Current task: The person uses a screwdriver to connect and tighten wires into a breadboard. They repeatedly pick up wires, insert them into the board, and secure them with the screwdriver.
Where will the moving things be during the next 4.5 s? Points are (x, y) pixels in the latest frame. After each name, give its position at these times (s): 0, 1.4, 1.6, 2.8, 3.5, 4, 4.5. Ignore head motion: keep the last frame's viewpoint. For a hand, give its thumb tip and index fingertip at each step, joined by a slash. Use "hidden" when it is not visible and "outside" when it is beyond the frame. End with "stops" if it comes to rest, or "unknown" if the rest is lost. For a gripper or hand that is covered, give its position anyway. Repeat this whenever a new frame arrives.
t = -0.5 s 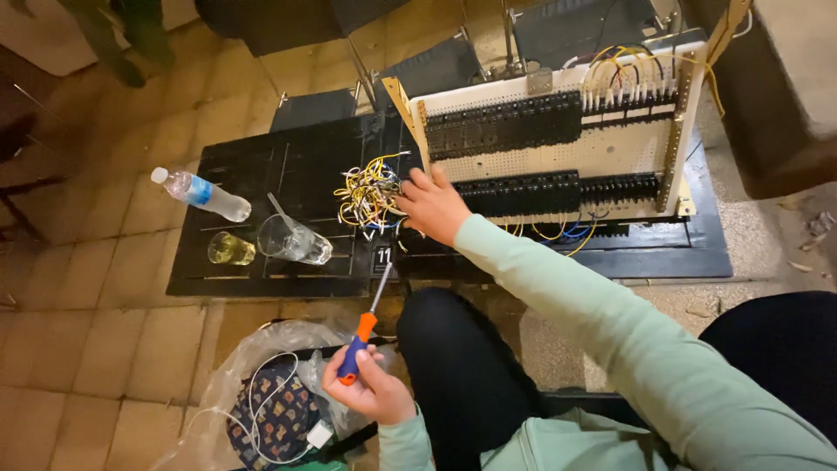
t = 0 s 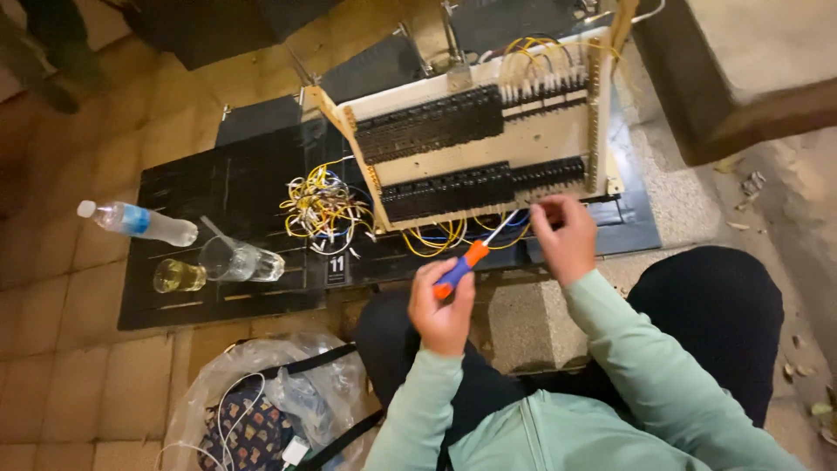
orange and blue screwdriver: (475, 254) (555, 214) (565, 217) (563, 211) (566, 206) (568, 201) (542, 235)
left hand: (471, 272)/(452, 264) (577, 248)/(569, 224) (592, 252)/(598, 234) (585, 248)/(590, 239) (600, 215)/(590, 200) (614, 218)/(588, 189) (538, 263)/(534, 244)
right hand: (533, 208)/(540, 205) (539, 203)/(540, 200) (542, 200)/(538, 200) (543, 192)/(540, 200) (550, 195)/(555, 196) (531, 207)/(542, 204) (532, 219)/(533, 215)

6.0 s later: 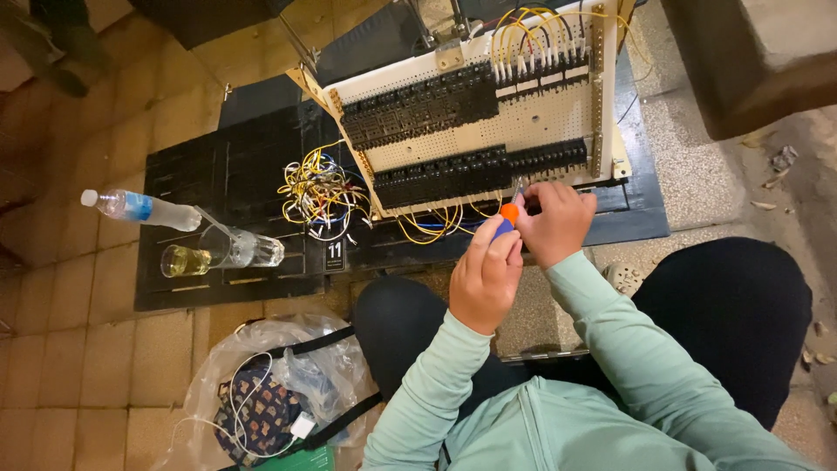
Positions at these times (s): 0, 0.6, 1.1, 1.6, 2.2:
orange and blue screwdriver: (509, 213) (510, 209) (510, 209) (519, 209) (526, 206)
left hand: (518, 242)/(515, 232) (517, 238)/(515, 229) (518, 238)/(516, 228) (539, 241)/(535, 220) (527, 223)/(512, 189)
right hand: (525, 197)/(529, 196) (523, 198)/(527, 197) (523, 198)/(526, 197) (541, 194)/(546, 196) (525, 197)/(524, 200)

